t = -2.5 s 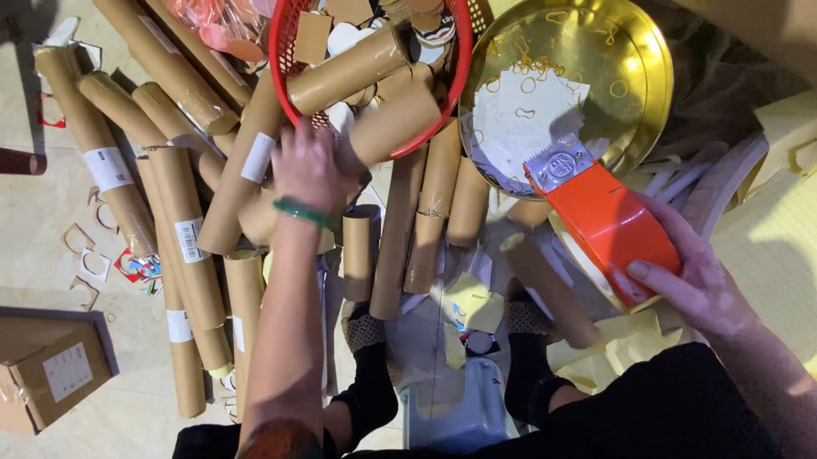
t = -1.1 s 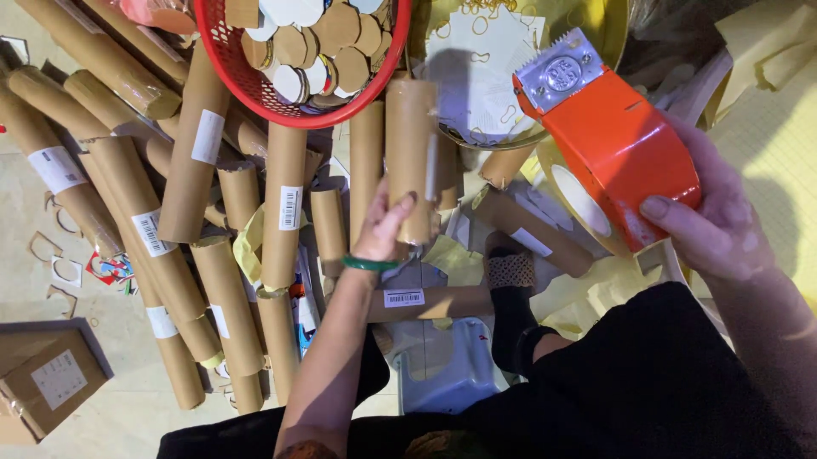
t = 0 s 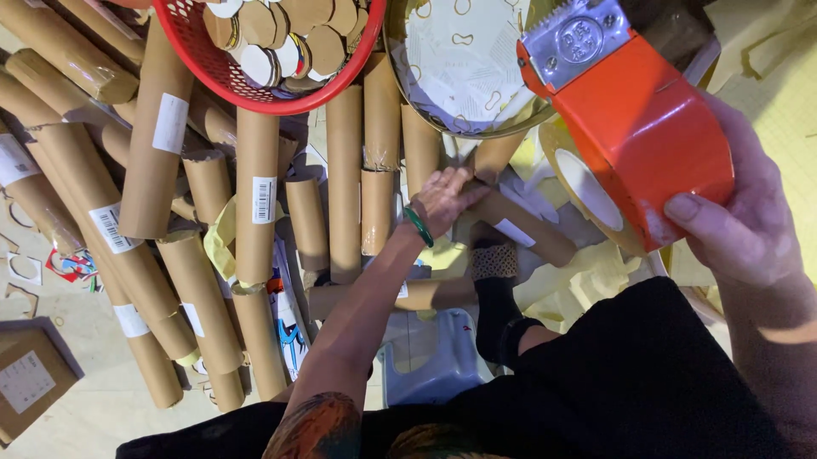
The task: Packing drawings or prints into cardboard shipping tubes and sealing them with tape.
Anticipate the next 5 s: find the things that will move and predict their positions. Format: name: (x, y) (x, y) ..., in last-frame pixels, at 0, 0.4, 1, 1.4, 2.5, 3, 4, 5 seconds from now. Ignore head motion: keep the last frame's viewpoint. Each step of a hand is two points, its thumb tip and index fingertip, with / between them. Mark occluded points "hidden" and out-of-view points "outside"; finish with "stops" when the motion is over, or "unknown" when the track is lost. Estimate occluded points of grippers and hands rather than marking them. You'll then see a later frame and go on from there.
orange tape dispenser: (628, 128) (640, 125) (573, 145) (568, 156) (554, 142) (549, 149) (574, 144) (691, 87)
red plastic basket of cardboard discs: (271, 23) (271, 23) (271, 23) (271, 23) (271, 23) (268, 20) (264, 29) (439, 31)
labelled cardboard tube with yellow stuffing: (517, 226) (462, 215) (381, 258) (376, 232) (419, 193) (425, 198) stops
left hand: (463, 204)/(487, 189) (414, 226)/(419, 189) (410, 258)/(391, 225) (409, 228)/(380, 197) (438, 199)/(389, 156) (271, 45)/(289, 50) (256, 98)/(265, 104) (342, 101)/(316, 57)
right hand: (678, 205)/(681, 95) (688, 204)/(690, 92) (621, 225)/(617, 116) (621, 226)/(609, 123) (598, 206)/(591, 120) (590, 203)/(580, 121) (619, 205)/(610, 117) (729, 167)/(736, 69)

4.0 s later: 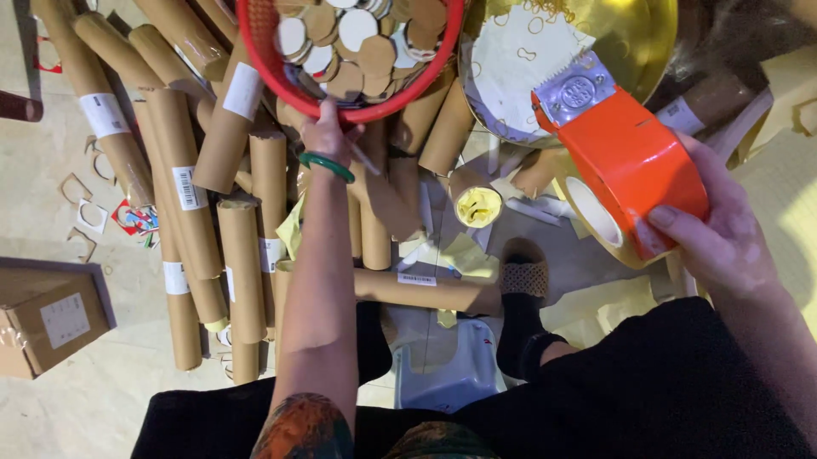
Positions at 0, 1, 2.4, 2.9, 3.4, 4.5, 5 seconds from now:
orange tape dispenser: (619, 159) (734, 114) (750, 137) (744, 151) (725, 163) (635, 247) (597, 294)
red plastic basket of cardboard discs: (347, 38) (510, 49) (565, 64) stops
labelled cardboard tube with yellow stuffing: (474, 199) (474, 199) (464, 207) (493, 195) (496, 187) stops
left hand: (325, 98)/(330, 105) (407, 105)/(391, 64) (479, 212)/(462, 176) (486, 223)/(463, 161) (484, 65)/(489, 43) (466, 195)/(470, 183) (489, 232)/(513, 236)
right hand: (657, 217)/(656, 138) (766, 186)/(778, 103) (783, 209)/(808, 121) (774, 222)/(807, 126) (753, 231)/(774, 139) (687, 297)/(668, 207) (657, 353)/(618, 261)

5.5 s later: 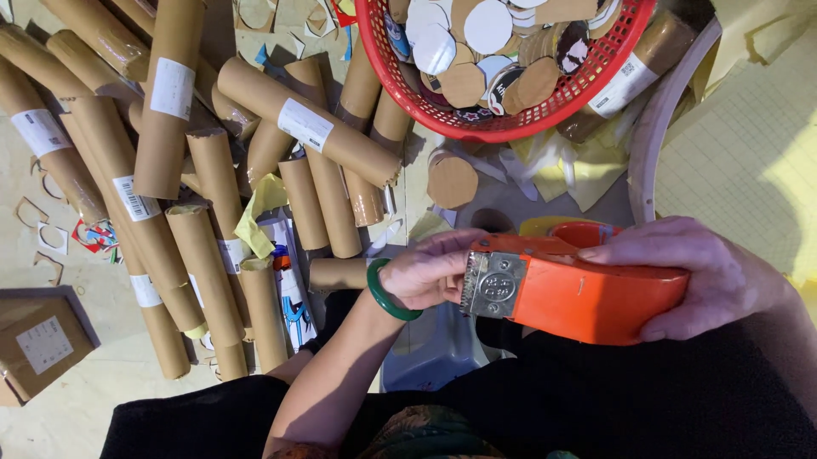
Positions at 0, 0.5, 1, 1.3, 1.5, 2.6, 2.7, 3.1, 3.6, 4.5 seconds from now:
orange tape dispenser: (574, 288) (578, 280) (615, 279) (667, 247) (632, 232) (548, 205) (550, 202) (584, 229) (578, 266) (567, 213)
brown cardboard disc: (452, 182) (452, 182) (452, 182) (452, 182) (452, 182) (448, 180) (449, 174) (467, 175) (447, 192) (447, 192)
left hand: (467, 258)/(500, 245) (483, 263)/(482, 262) (398, 231)/(398, 231) (377, 179)/(377, 181) (375, 174)/(377, 176) (474, 189)/(431, 149) (472, 186)/(431, 146) (462, 199)/(456, 137) (438, 251)/(412, 186) (434, 168)/(397, 135)
right hand: (649, 337)/(595, 250) (639, 314)/(597, 229) (683, 324)/(633, 226) (711, 285)/(669, 206) (662, 263)/(638, 200) (533, 251)/(537, 183) (529, 252)/(534, 181) (590, 265)/(585, 195) (634, 318)/(594, 228) (601, 256)/(565, 232)

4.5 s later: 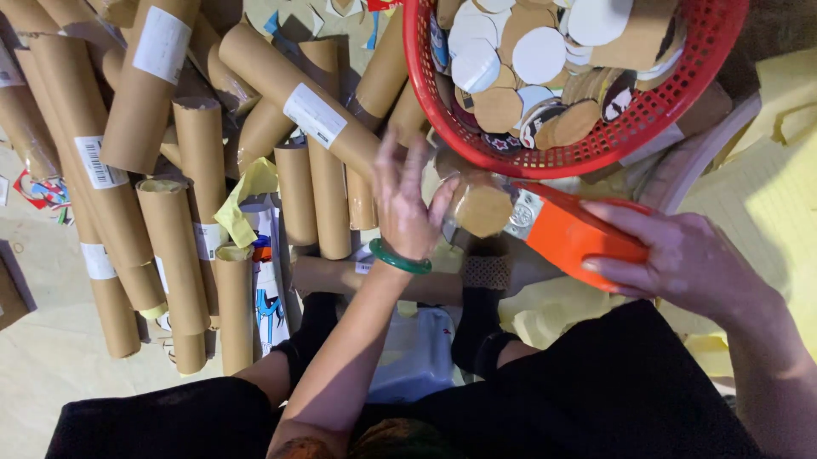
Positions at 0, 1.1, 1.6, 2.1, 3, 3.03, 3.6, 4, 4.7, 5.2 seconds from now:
orange tape dispenser: (577, 237) (523, 257) (494, 247) (474, 232) (473, 225) (482, 227) (517, 220) (527, 231) (527, 242) (528, 251)
labelled cardboard tube with yellow stuffing: (470, 195) (412, 237) (404, 226) (411, 217) (400, 224) (403, 222) (431, 268) (427, 198) (435, 209) (370, 225)
left hand: (452, 173)/(419, 133) (436, 211)/(385, 167) (420, 199)/(380, 178) (409, 185)/(416, 186) (433, 218)/(396, 180) (432, 218)/(394, 180) (442, 239)/(450, 226) (408, 165)/(445, 164) (411, 171)/(444, 172) (401, 135)/(391, 119)
right hand: (603, 284)/(575, 256) (544, 278)/(538, 224) (519, 268)/(509, 224) (493, 252)/(483, 210) (489, 240)/(485, 205) (499, 243)/(496, 208) (490, 257)/(492, 204) (524, 259)/(527, 203) (524, 279)/(529, 220) (529, 284)/(528, 223)

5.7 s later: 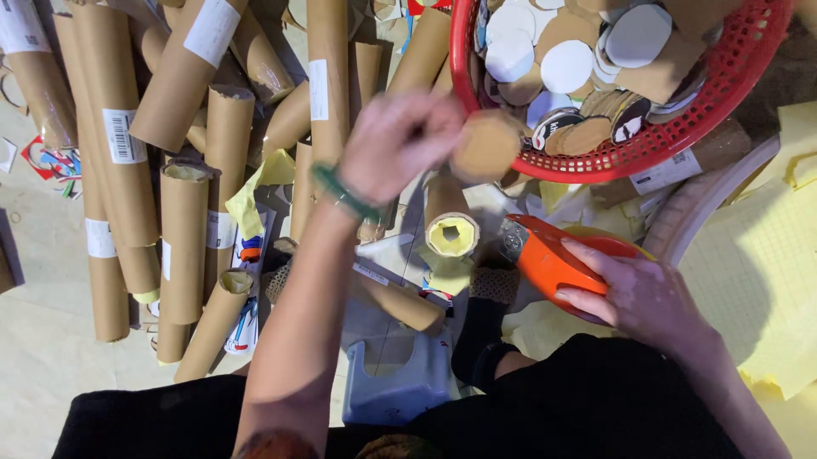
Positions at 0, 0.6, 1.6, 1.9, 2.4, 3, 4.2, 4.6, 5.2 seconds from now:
orange tape dispenser: (562, 265) (559, 264) (559, 311) (549, 307) (544, 247) (566, 236) (535, 322) (600, 261) (543, 252)
brown cardboard disc: (485, 145) (446, 229) (440, 222) (440, 222) (440, 222) (459, 225) (445, 217) (445, 217) (458, 207)
left hand: (463, 137)/(453, 131) (433, 226)/(422, 220) (457, 274)/(465, 238) (445, 264)/(452, 262) (422, 191)/(419, 182) (477, 240)/(458, 191) (439, 272)/(448, 269) (377, 196)/(379, 195) (490, 200)/(460, 170)
right hand: (563, 299)/(570, 242) (564, 299)/(578, 239) (607, 365)/(593, 275) (598, 369)/(580, 278) (578, 285)/(554, 276) (552, 289)/(558, 227) (580, 393)/(561, 287) (615, 312)/(587, 276) (539, 292)/(529, 248)

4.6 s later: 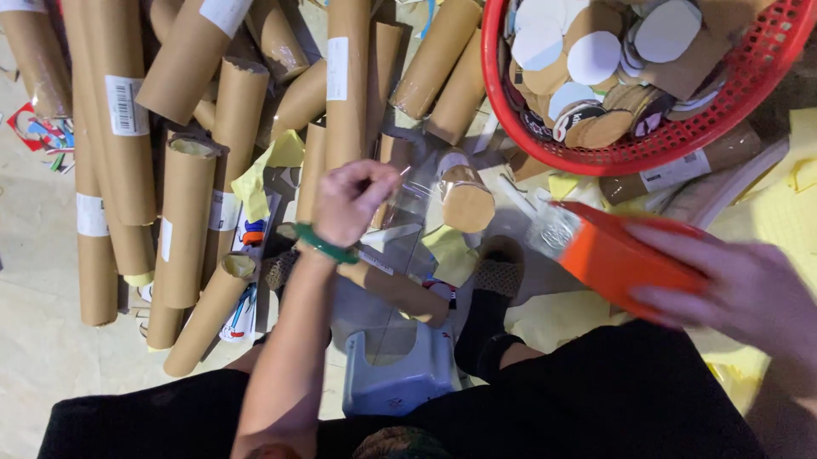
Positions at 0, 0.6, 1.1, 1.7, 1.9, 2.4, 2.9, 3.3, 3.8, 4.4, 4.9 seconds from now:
orange tape dispenser: (619, 258) (563, 246) (579, 250) (599, 250) (597, 251) (590, 247) (600, 243) (594, 250) (593, 254) (601, 261) (595, 271)
labelled cardboard tube with yellow stuffing: (463, 194) (476, 197) (422, 142) (429, 166) (424, 158) hidden hidden hidden hidden hidden hidden
long cardboard tube with barcode label: (347, 74) (347, 74) (347, 74) (347, 74) (347, 74) (352, 66) (458, 216) (458, 219) (473, 216) (484, 224) (484, 224)
brown cardboard disc: (468, 207) (480, 197) (389, 94) hidden hidden hidden hidden hidden hidden hidden hidden
white cardboard disc: hidden hidden hidden (551, 43) (551, 43) (551, 43) (551, 43) (551, 43) (551, 43) (551, 43) (520, 129)
left hand: (396, 181)/(397, 181) (513, 191)/(486, 158) (457, 138)/(423, 116) (430, 168)/(438, 146) (424, 179)/(424, 143) (375, 156)/(338, 124) (462, 193)/(451, 163) (460, 204)/(450, 164) (459, 199)/(455, 161) (421, 143)/(429, 122) (537, 66)/(548, 44)
right hand: (630, 309)/(606, 272) (556, 286)/(549, 241) (579, 291)/(578, 243) (605, 293)/(596, 257) (619, 295)/(588, 280) (609, 291)/(588, 268) (616, 294)/(596, 271) (600, 296)/(608, 239) (602, 298)/(589, 265) (613, 307)/(589, 281) (589, 314)/(603, 245)

